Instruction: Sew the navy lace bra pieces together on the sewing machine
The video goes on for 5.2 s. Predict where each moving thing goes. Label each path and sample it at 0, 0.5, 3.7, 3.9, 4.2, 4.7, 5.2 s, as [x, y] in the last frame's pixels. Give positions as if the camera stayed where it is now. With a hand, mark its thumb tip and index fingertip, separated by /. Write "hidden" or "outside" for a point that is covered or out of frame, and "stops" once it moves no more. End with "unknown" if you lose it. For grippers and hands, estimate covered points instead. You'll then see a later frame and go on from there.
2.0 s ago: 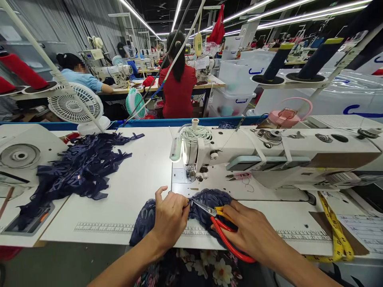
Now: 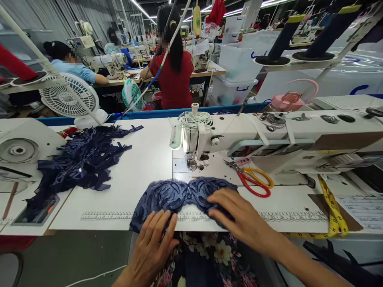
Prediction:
navy lace bra: [189, 196] outside hidden hidden hidden hidden hidden
bundle of navy lace cups: hidden hidden [150, 108] [136, 133] [156, 179] [143, 170] [153, 181]
pale tie cord: hidden hidden [148, 101] [137, 125] [155, 174] [172, 145] [195, 108]
left hand: [170, 230]/[176, 214] [239, 224]/[277, 225] [146, 103]/[149, 102] [137, 129]/[139, 128] [156, 173]/[156, 169] [139, 160]/[141, 158] [147, 167]/[150, 165]
right hand: [213, 208]/[206, 201] outside unknown

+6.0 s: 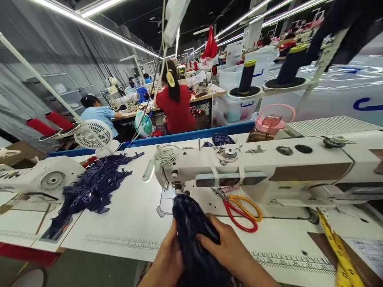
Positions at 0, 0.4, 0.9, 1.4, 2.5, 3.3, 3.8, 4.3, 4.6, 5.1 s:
bundle of navy lace cups: [194, 238] [222, 243] [218, 278] outside outside [139, 256] [126, 163] [136, 167] stops
left hand: [178, 219]/[197, 220] [202, 223]/[205, 217] [189, 235]/[199, 233] [158, 260]/[177, 251] [142, 262]/[156, 252] [139, 226]/[155, 224] [136, 170]/[137, 164] [149, 171]/[149, 163] [145, 164]/[144, 165] [134, 153]/[135, 153]
right hand: [197, 233]/[192, 217] [226, 220]/[215, 217] [222, 241]/[211, 230] [188, 268]/[171, 250] outside [147, 223]/[150, 217] [164, 206]/[166, 209] [164, 208]/[167, 214] stops

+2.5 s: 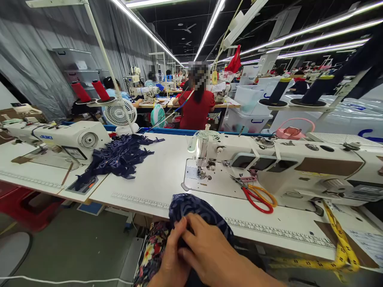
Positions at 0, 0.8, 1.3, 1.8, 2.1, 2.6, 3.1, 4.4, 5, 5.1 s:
bundle of navy lace cups: [199, 223] [190, 206] [165, 139] [167, 146] [167, 148] [165, 145] stops
single navy lace cup: hidden hidden hidden hidden hidden [164, 144] [182, 177] [186, 167] stops
left hand: [181, 217]/[190, 214] [175, 191]/[184, 195] [168, 149]/[168, 144] [175, 153]/[173, 148] [170, 148]/[168, 149] [164, 135]/[163, 136] [190, 184]/[192, 179] [192, 175]/[198, 178] stops
right hand: [186, 249]/[179, 237] [192, 185]/[186, 185] [197, 180]/[193, 185] [195, 183]/[193, 190] [196, 183]/[193, 189] [196, 183]/[193, 190] [202, 180]/[200, 185] [227, 177]/[224, 179] [238, 175]/[241, 177] [245, 177]/[245, 182]

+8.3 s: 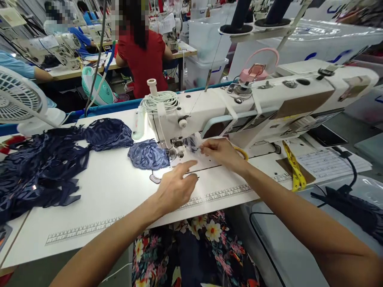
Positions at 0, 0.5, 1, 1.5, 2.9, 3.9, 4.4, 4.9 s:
small clear bag of trims: [193, 143] [202, 145] [200, 145] [196, 144] [212, 144] stops
left hand: [194, 177]/[195, 179] [197, 164]/[203, 162] [200, 167]/[208, 166] [200, 167]/[209, 166] [201, 164]/[205, 163] [155, 164]/[157, 170] [163, 163]/[166, 166] [163, 164]/[166, 166]
right hand: [202, 147]/[201, 151] [221, 150]/[218, 154] [209, 151]/[205, 153] [201, 149]/[202, 151] [219, 154]/[213, 154] [176, 164]/[170, 165] [177, 166]/[169, 165] [179, 162]/[171, 160]

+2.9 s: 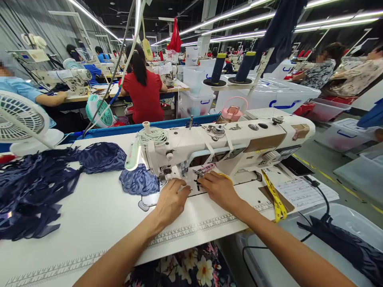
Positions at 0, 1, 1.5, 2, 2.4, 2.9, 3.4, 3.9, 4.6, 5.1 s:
left hand: [187, 191]/[192, 189] [144, 189]/[146, 196] [152, 187]/[154, 191] [152, 189]/[155, 191] [147, 186]/[152, 185] [150, 192]/[155, 188] [146, 193]/[157, 188] [144, 199]/[158, 191] [141, 200]/[157, 194] [140, 203]/[156, 197]
right hand: [205, 180]/[199, 179] [164, 189]/[159, 190] [165, 191]/[158, 190] [167, 188]/[160, 185] [167, 190]/[159, 186] [167, 187]/[160, 185] [168, 189]/[158, 185] [218, 162]/[227, 149] [213, 161]/[217, 151] [209, 165]/[218, 152]

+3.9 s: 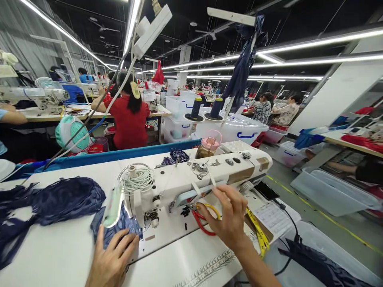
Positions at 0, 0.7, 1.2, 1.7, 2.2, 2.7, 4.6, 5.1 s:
single navy lace cup: [116, 226] [116, 227] [114, 230] [115, 230] [115, 227] [117, 224] [115, 214] hidden
left hand: [121, 254]/[140, 239] [118, 257]/[139, 244] [117, 261]/[137, 248] [118, 258]/[136, 246] [120, 254]/[136, 241] [124, 250]/[137, 238] [125, 236]/[138, 227] unknown
right hand: [204, 202]/[211, 192] [199, 199]/[202, 194] [195, 203]/[203, 193] [196, 203]/[200, 194] [161, 242]/[154, 240] [152, 232]/[140, 233] [162, 224]/[153, 229] [164, 224]/[157, 232]

